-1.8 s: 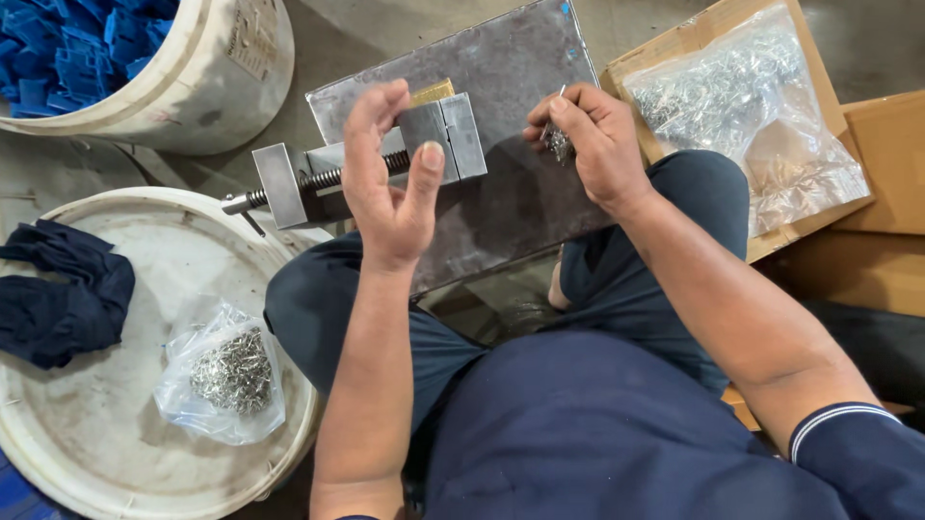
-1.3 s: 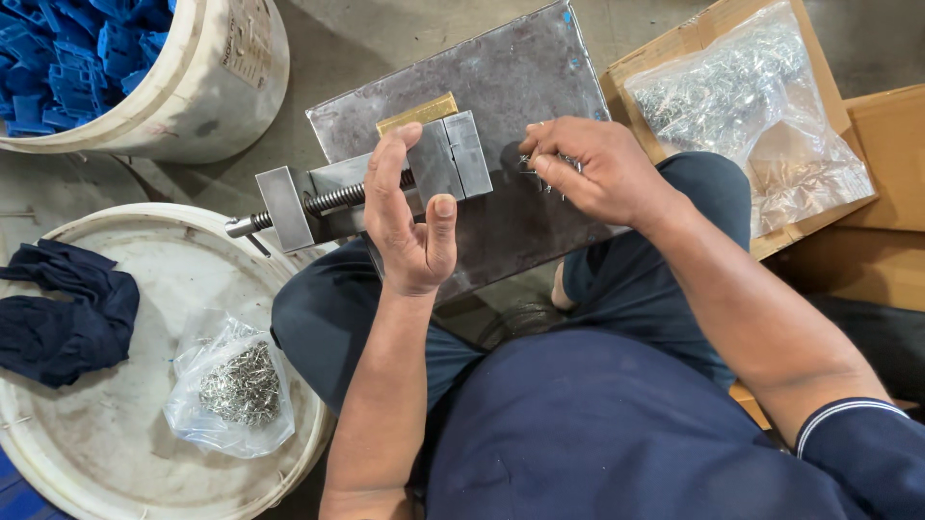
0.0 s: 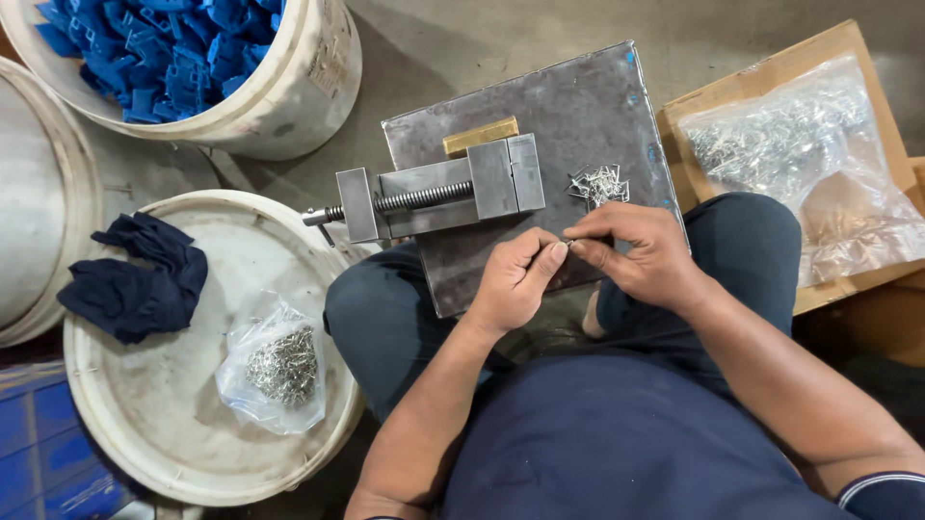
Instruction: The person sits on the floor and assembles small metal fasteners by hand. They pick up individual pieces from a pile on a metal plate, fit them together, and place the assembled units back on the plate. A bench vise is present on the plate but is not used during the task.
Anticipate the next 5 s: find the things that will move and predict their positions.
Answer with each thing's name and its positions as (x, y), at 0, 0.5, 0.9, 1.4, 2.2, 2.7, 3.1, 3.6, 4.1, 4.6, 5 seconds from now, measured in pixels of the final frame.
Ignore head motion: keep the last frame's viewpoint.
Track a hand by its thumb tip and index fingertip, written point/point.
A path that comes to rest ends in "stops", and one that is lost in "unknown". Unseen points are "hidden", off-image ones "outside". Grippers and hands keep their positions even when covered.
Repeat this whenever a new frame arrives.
small metal pin: (565, 241) (557, 174) (516, 157) hidden hidden hidden hidden hidden hidden hidden hidden
small metal pin: hidden hidden hidden hidden (615, 215) (576, 236) (547, 252) (537, 222) (526, 188) (513, 149) hidden
left hand: (560, 250)/(563, 260) (527, 249)/(510, 249) (492, 221)/(477, 213) (493, 216)/(479, 208) (569, 232)/(560, 228) (572, 250)/(565, 229) (547, 262)/(552, 242) (552, 257)/(551, 257) (569, 242)/(563, 218) (568, 234)/(561, 208) (564, 233)/(560, 213)
right hand: (576, 249)/(572, 232) (563, 186)/(567, 174) (521, 163)/(522, 150) (627, 175)/(628, 160) (631, 219)/(629, 208) (597, 247)/(606, 239) (562, 254)/(554, 255) (561, 264)/(562, 249) (572, 204)/(576, 192) (525, 149)/(526, 136) (556, 156)/(552, 139)

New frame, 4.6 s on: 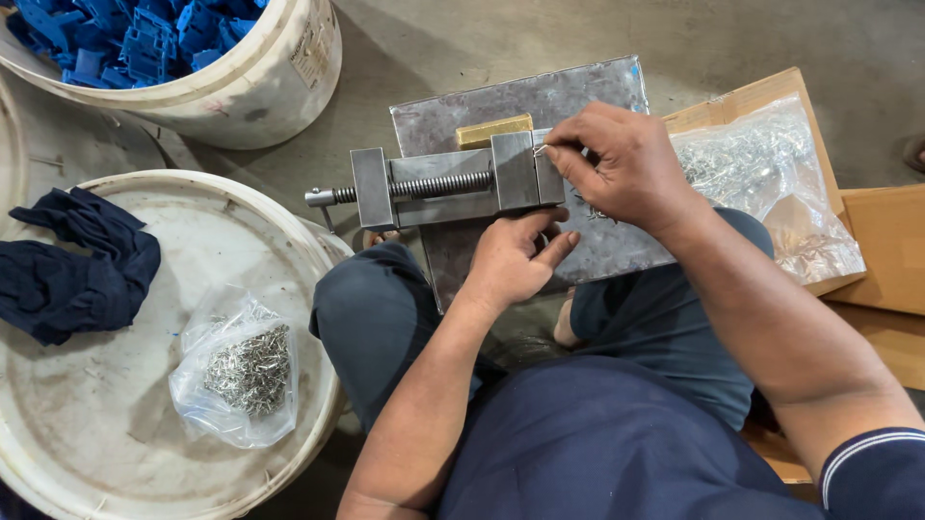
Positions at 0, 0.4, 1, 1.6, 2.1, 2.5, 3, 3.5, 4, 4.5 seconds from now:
small metal pin: hidden hidden hidden hidden hidden hidden hidden (631, 207) (633, 229) (634, 232)
right hand: (550, 151)/(553, 138) (576, 162)/(575, 145) (632, 212)/(637, 197) (606, 181)/(612, 162) (626, 200)/(627, 189) (624, 238)/(631, 220) (613, 217)/(620, 207) (645, 216)/(642, 199) (638, 235)/(645, 228) (636, 237)/(637, 223)

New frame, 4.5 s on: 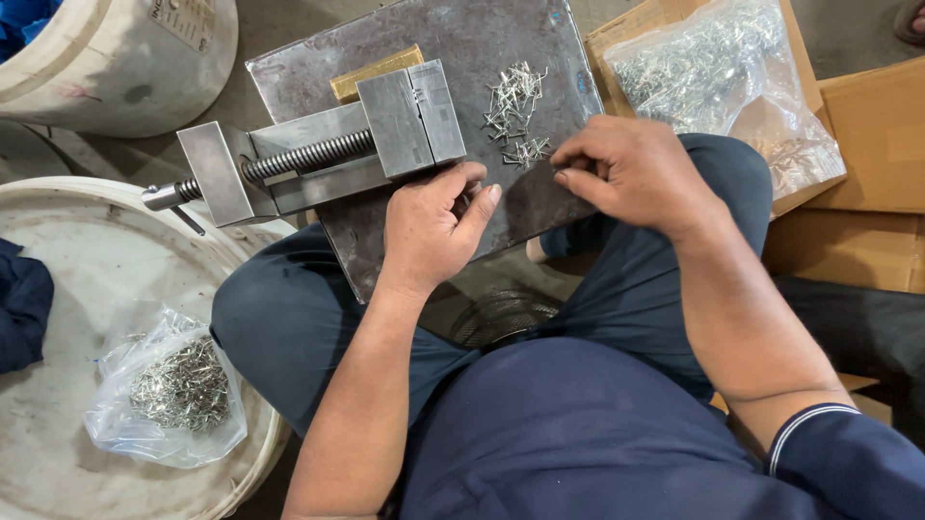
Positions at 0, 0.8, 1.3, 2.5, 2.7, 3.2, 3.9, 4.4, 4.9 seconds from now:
small metal pin: (558, 169) (510, 193) (501, 183) hidden hidden hidden hidden hidden hidden
left hand: (496, 192)/(484, 176) (499, 214)/(491, 216) (494, 200)/(483, 203) (494, 178)/(477, 179) (488, 174)/(474, 163) (484, 174)/(476, 163) (486, 174)/(477, 161) (502, 195)/(500, 153) (510, 191)/(501, 191)
right hand: (561, 175)/(560, 158) (520, 202)/(518, 186) (510, 184)/(512, 171) (555, 117)/(555, 99) (559, 159)/(561, 143) (531, 185)/(527, 172) (535, 185)/(535, 172) (528, 176)/(530, 174) (527, 170)/(525, 169)

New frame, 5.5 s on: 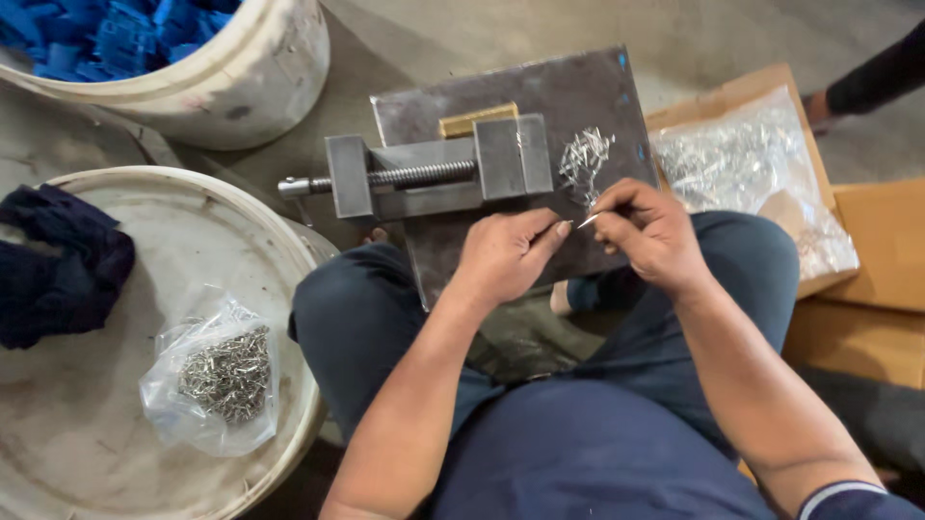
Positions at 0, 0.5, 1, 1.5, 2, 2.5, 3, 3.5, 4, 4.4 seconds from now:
small metal pin: (588, 221) (523, 126) hidden hidden hidden hidden hidden hidden hidden hidden
small metal pin: hidden hidden hidden (564, 226) (564, 227) (564, 184) (529, 131) hidden hidden hidden
left hand: (568, 229)/(557, 234) (568, 237)/(564, 231) (558, 245)/(559, 237) (565, 237)/(557, 197) (563, 241)/(562, 219) (571, 236)/(556, 206) (572, 230)/(556, 208) (569, 224)/(555, 201) (559, 221)/(552, 204) (561, 224)/(555, 207)
right hand: (595, 216)/(593, 208) (532, 120)/(536, 107) (578, 156)/(576, 144) (581, 231)/(574, 224) (572, 229)/(575, 222) (578, 186)/(583, 177) (541, 132)/(544, 121) (559, 143)/(559, 124) (604, 208)/(606, 193) (601, 231)/(595, 218)

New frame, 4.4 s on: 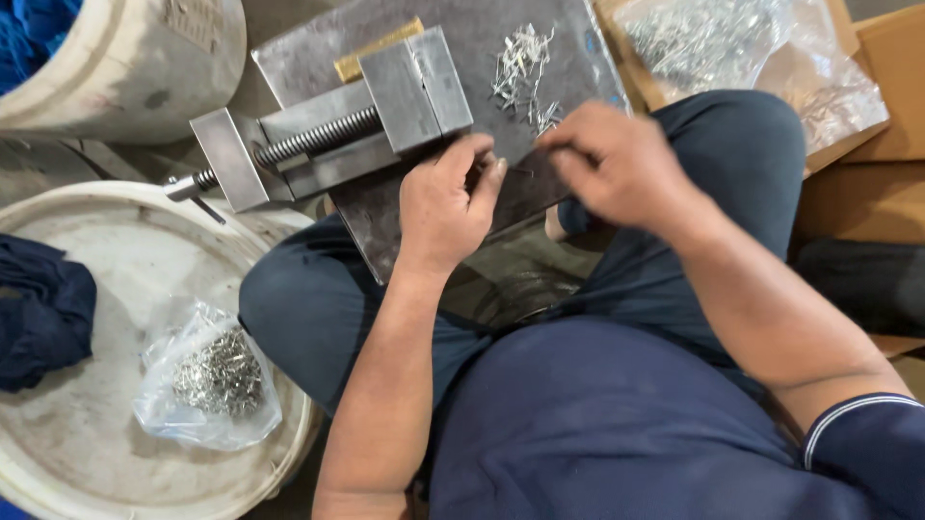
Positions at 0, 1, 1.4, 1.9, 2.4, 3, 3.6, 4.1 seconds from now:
small metal pin: hidden (525, 168) (528, 163) (505, 124) (419, 70) hidden hidden hidden
left hand: (503, 165)/(491, 147) (517, 158)/(493, 144) (515, 177)/(522, 157) (516, 171)/(504, 144) (520, 173)/(505, 147) (517, 166)/(505, 144) (502, 165)/(496, 144) (514, 159)/(490, 150)
right hand: (553, 162)/(545, 147) (540, 174)/(542, 164) (541, 167)/(542, 162) (515, 135)/(519, 119) (434, 71)/(434, 52) (491, 70)/(481, 43) (541, 143)/(539, 129) (556, 149)/(554, 133)

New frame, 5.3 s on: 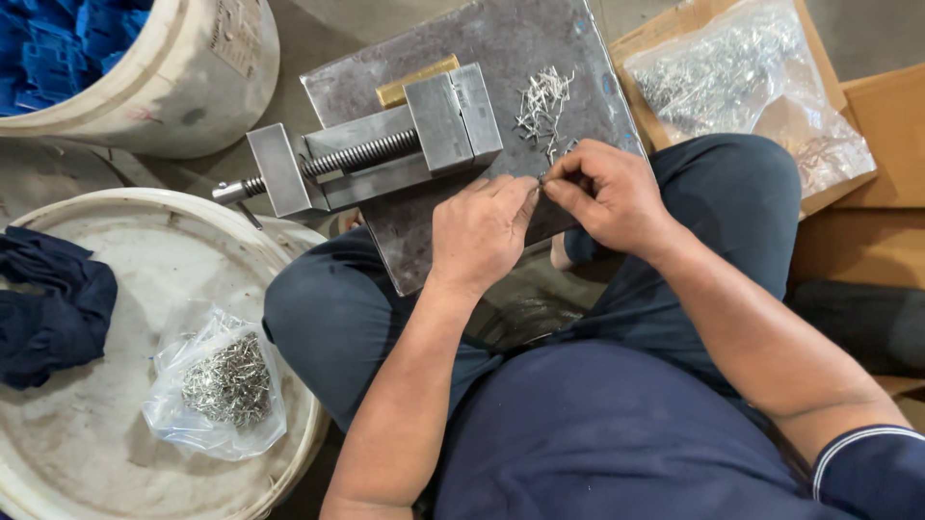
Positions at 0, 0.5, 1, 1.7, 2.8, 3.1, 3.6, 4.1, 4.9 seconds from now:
steel screw vise: (373, 149) (373, 149) (373, 149) (373, 149) (409, 136) (407, 140) (412, 152) (420, 152) (410, 147)
small metal pin: (541, 182) (542, 173) (453, 103) (450, 104) hidden hidden hidden hidden hidden
small metal pin: hidden hidden hidden hidden hidden hidden (588, 175) (590, 176) (525, 111)
left hand: (538, 194)/(534, 188) (536, 194)/(536, 185) (536, 195)/(528, 183) (541, 201)/(530, 186) (284, 180)/(257, 169) (289, 174)/(265, 167) (272, 176)/(292, 168) (281, 173)/(297, 168) (223, 197)/(247, 190)
right hand: (552, 187)/(557, 178) (552, 170)/(555, 159) (464, 104)/(467, 91) (457, 98)/(460, 85) (582, 149)/(583, 144) (588, 155)/(587, 148) (599, 174)/(600, 171) (602, 175)/(601, 170) (536, 110)/(542, 100)

